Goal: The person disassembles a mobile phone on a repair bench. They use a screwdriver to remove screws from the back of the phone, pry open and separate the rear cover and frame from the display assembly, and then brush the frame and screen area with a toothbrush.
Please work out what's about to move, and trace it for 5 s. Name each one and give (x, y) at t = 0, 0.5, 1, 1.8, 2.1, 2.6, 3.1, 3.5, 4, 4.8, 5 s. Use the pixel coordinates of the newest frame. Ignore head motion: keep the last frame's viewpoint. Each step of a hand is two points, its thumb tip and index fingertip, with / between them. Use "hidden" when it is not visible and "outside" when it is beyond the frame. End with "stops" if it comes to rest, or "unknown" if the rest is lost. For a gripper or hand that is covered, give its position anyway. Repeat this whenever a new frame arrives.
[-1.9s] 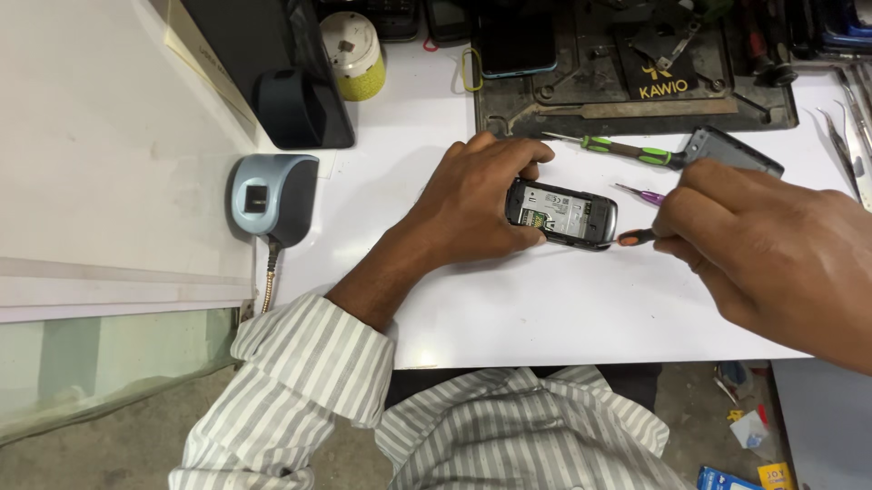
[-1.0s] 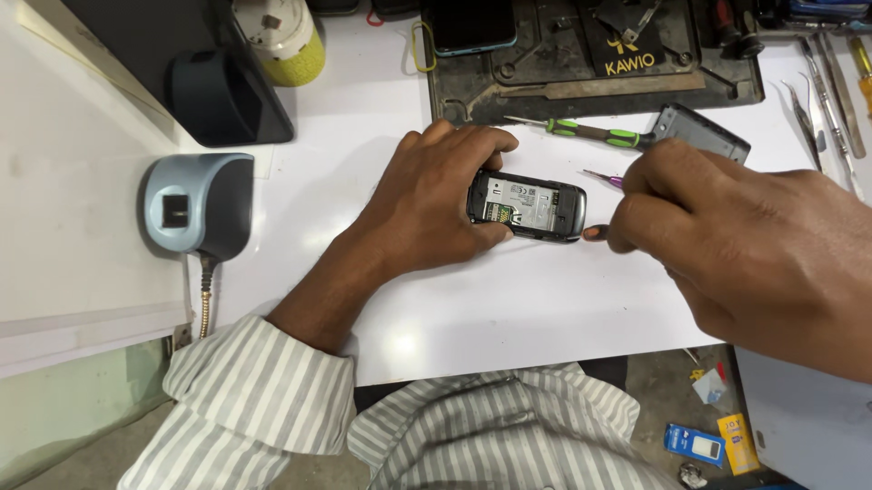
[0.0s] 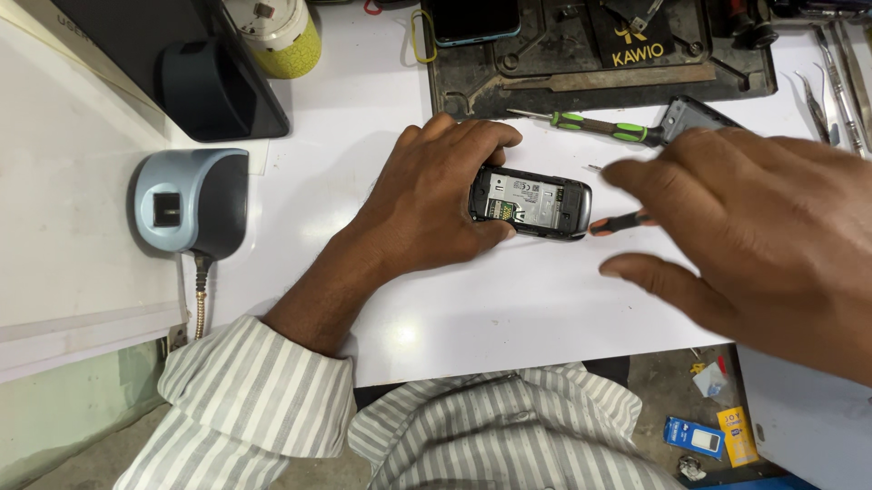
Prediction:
orange and black screwdriver: (624, 222) (603, 236) (632, 233) (602, 241) (635, 232) (608, 241) (612, 238) (621, 234) (613, 235) stops
right hand: (626, 258)/(625, 185) (672, 241)/(614, 222) (655, 243)/(635, 193) (670, 253)/(622, 226) (633, 281)/(636, 208) (669, 254)/(633, 241) (656, 258)/(646, 226) (667, 254)/(651, 227) (656, 256)/(641, 227) (625, 260)/(636, 212) (631, 261)/(625, 219)

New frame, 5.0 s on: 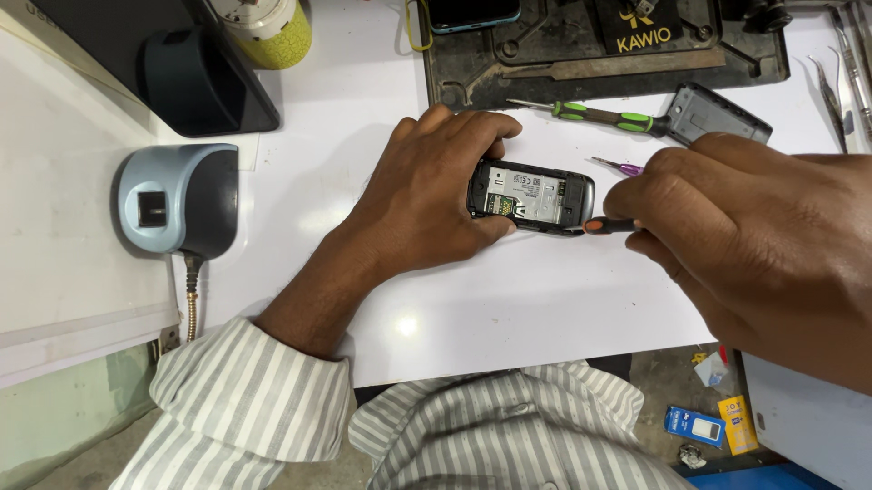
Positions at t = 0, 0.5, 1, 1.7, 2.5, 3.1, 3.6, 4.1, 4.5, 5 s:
orange and black screwdriver: (613, 225) (621, 227) (600, 230) (598, 225) (606, 225) (623, 219) (597, 236) (612, 227) (617, 224) (595, 236)
right hand: (633, 251)/(626, 209) (638, 252)/(683, 228) (682, 257)/(630, 233) (649, 242)/(635, 223) (622, 244)/(651, 219) (621, 258)/(646, 184) (669, 280)/(626, 259) (639, 249)/(620, 196) (614, 266)/(597, 164) (656, 261)/(592, 199)

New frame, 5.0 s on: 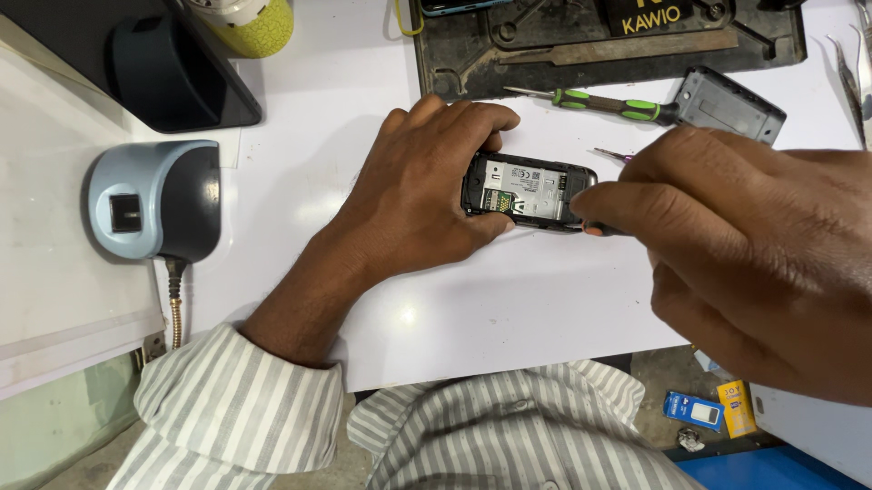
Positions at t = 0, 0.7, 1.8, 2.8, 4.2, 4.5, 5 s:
black mobile phone: (529, 191) (529, 192) (528, 193) (522, 191) (494, 184) (489, 189) (487, 144)
orange and black screwdriver: (599, 229) (611, 221) (658, 219) (676, 136) stops
right hand: (665, 255)/(597, 189) (655, 245)/(617, 191) (713, 233)/(678, 197) (585, 200)/(587, 150) (660, 165)/(651, 143) (663, 160)/(658, 151) (663, 156)/(659, 144)

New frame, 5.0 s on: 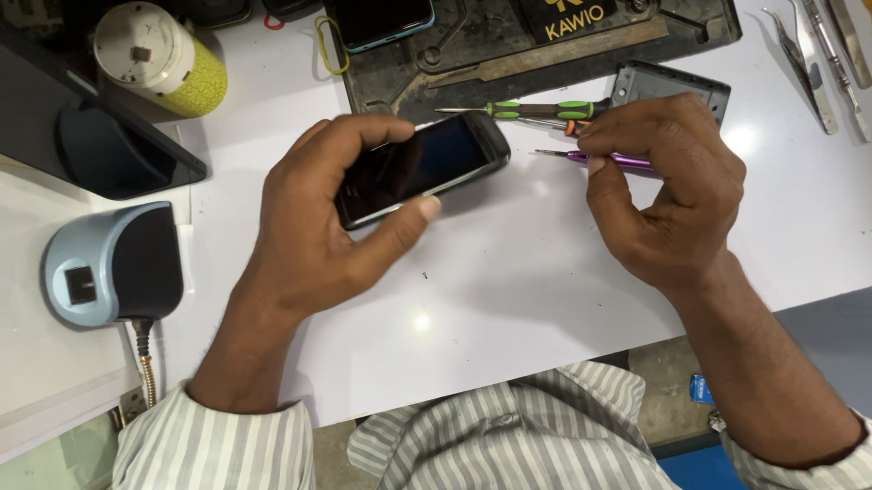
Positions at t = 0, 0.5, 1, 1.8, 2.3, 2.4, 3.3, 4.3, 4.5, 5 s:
black mobile phone: (420, 169) (466, 214) (470, 205) (494, 167) (433, 186) (394, 185) (356, 197) (377, 228) stops
orange and black screwdriver: (576, 128) (576, 128) (576, 128) (576, 128) (576, 128) (576, 128) (612, 133) (526, 218) stops
gray phone back cover: (670, 88) (670, 88) (670, 88) (670, 88) (670, 88) (670, 88) (665, 82) (652, 91) stops
left hand: (425, 210)/(405, 141) (432, 210)/(439, 169) (317, 129)/(345, 120) (458, 237)/(419, 99) (395, 184)/(401, 83) (343, 142)/(387, 72) (314, 104)/(416, 112) (383, 175)/(438, 138) stops
right hand: (602, 154)/(593, 145) (534, 212)/(499, 186) (539, 207)/(499, 193) (569, 178)/(534, 190) (541, 219)/(510, 239) (547, 219)/(538, 201) (637, 144)/(637, 117) (535, 232)/(551, 228) (536, 228)/(552, 224) (542, 229)/(554, 231)

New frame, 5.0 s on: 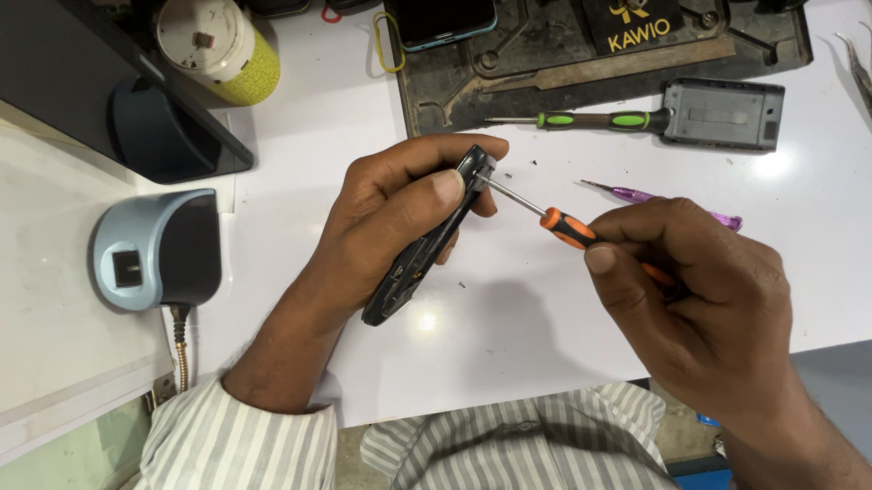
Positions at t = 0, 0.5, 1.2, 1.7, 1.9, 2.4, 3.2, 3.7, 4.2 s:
black mobile phone: (426, 238) (427, 238) (430, 250) (431, 251) (431, 251) (430, 252) (427, 207) (402, 210) (386, 211)
orange and black screwdriver: (583, 237) (581, 236) (598, 244) (598, 247) (599, 245) (598, 247) (639, 228) (692, 207) (733, 202)
purple screwdriver: (643, 197) (643, 197) (643, 197) (643, 197) (643, 197) (643, 197) (643, 197) (643, 197) (670, 177)
left hand: (445, 185)/(496, 149) (451, 189)/(494, 150) (463, 205)/(491, 148) (465, 210)/(489, 151) (464, 210)/(489, 152) (467, 210)/(489, 150) (451, 223)/(419, 166) (439, 193)/(413, 151) (414, 160)/(393, 121)
right hand: (594, 248)/(605, 250) (591, 248)/(601, 248) (589, 254)/(601, 240) (588, 255)/(605, 246) (588, 256)/(603, 239) (585, 259)/(599, 245) (636, 232)/(642, 222) (674, 222)/(693, 204) (706, 207)/(725, 182)

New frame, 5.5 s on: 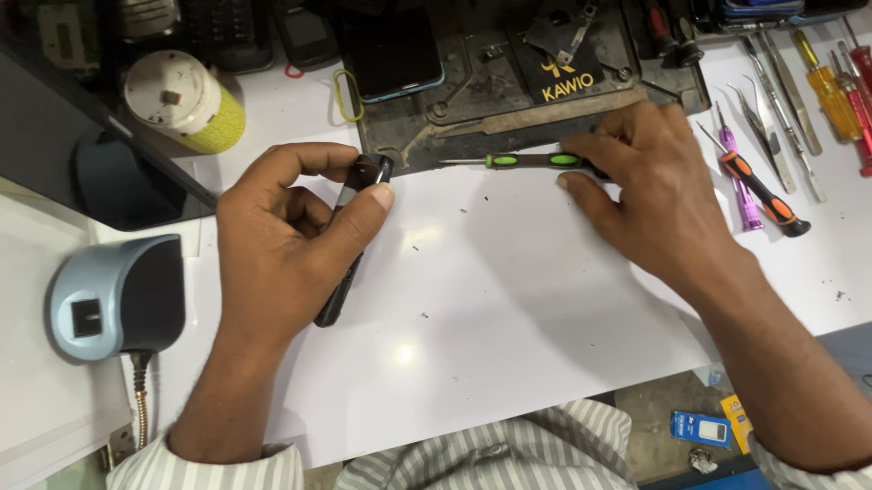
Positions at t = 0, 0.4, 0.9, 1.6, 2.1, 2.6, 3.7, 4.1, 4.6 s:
black mobile phone: (352, 248) (343, 239) (326, 226) (338, 229) stops
green and black screwdriver: (531, 161) (646, 90) (635, 101) stops
tiny screw: (463, 211) (463, 211) (463, 211) (443, 207) (424, 182) hidden hidden hidden hidden
tiny black screw: (486, 197) (486, 197) (480, 203) (442, 204) (423, 180) hidden hidden hidden hidden
tiny screw: (416, 248) (416, 248) (416, 248) (416, 248) (416, 248) (420, 210) (441, 194) hidden hidden
left hand: (378, 198)/(354, 164) (355, 180)/(329, 147) (331, 166)/(309, 140) (344, 166)/(317, 141) stops
right hand: (573, 177)/(574, 142) (678, 134)/(693, 118) (500, 205)/(500, 197) (463, 203)/(465, 197) (430, 324)/(428, 305) (430, 213)/(434, 207) (482, 196)/(459, 181) (468, 207)/(432, 183) (466, 210)/(429, 183)

